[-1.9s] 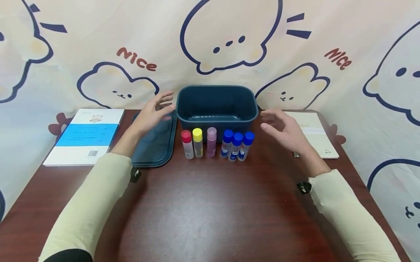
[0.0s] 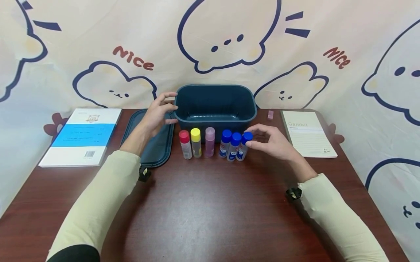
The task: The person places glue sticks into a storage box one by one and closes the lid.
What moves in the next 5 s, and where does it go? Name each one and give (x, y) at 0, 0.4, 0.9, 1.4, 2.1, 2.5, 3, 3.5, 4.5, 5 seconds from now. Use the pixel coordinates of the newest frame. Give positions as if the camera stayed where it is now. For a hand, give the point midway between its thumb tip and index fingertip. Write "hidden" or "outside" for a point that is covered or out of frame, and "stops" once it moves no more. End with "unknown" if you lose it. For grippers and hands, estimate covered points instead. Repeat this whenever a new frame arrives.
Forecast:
blue-capped glue stick: (243, 146) (244, 145) (248, 140) (249, 136) (253, 122) (254, 117) (255, 110) (252, 105) (243, 103) (238, 102)
right hand: (242, 137) (242, 136) (247, 129) (248, 125) (253, 108) (256, 102) (263, 95) (263, 95) (249, 92) (242, 92)

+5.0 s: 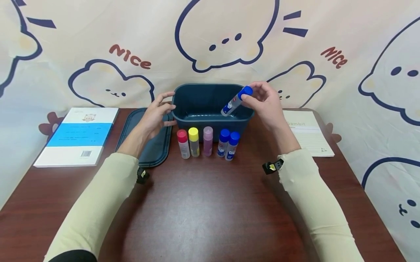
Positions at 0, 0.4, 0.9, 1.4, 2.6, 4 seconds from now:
blue-capped glue stick: (236, 101) (233, 99) (231, 99) (226, 97) (224, 102) (224, 104)
right hand: (240, 91) (235, 88) (230, 86) (223, 84) (218, 91) (220, 89)

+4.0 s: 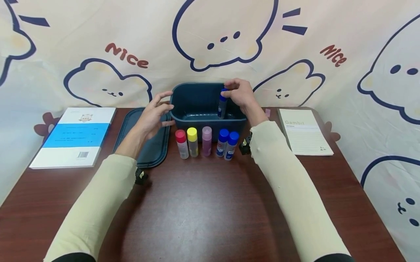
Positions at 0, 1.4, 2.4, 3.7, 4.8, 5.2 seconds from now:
blue-capped glue stick: (231, 146) (231, 146) (231, 146) (231, 146) (235, 144) (242, 134)
right hand: (219, 89) (222, 86) (228, 108) (224, 135) (230, 136) (237, 125)

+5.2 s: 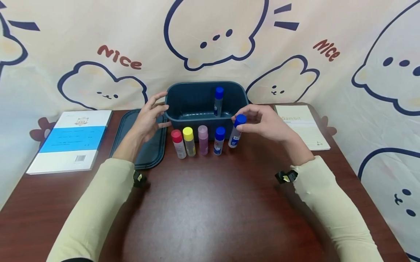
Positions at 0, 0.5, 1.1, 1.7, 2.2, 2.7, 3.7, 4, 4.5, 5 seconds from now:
blue-capped glue stick: (237, 132) (239, 122) (242, 109) (237, 100) (230, 101) (227, 100) (219, 102) (220, 102) (218, 105) (217, 106)
right hand: (232, 123) (235, 110) (243, 93) (245, 89) (231, 89) (224, 87) (212, 91) (213, 93) (211, 96) (210, 99)

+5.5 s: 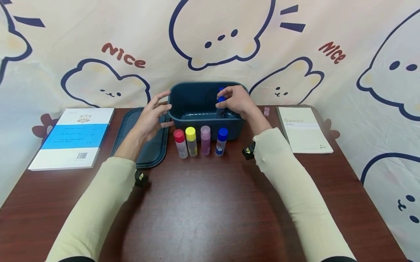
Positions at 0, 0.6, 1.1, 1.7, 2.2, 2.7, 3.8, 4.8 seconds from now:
blue-capped glue stick: (221, 142) (221, 142) (221, 142) (221, 142) (221, 142) (221, 142) (221, 142) (226, 131)
right hand: (213, 101) (214, 96) (220, 91) (224, 102) (222, 112) (218, 125) (216, 133) (222, 117)

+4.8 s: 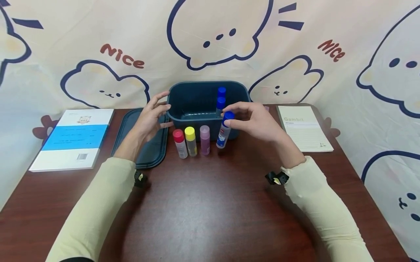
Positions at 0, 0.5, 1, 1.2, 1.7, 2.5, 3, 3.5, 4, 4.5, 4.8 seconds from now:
blue-capped glue stick: (225, 130) (228, 119) (231, 107) (232, 100) (234, 102) (231, 107) (227, 109) stops
right hand: (220, 117) (225, 103) (239, 90) (241, 87) (234, 90) (224, 99) (220, 105) stops

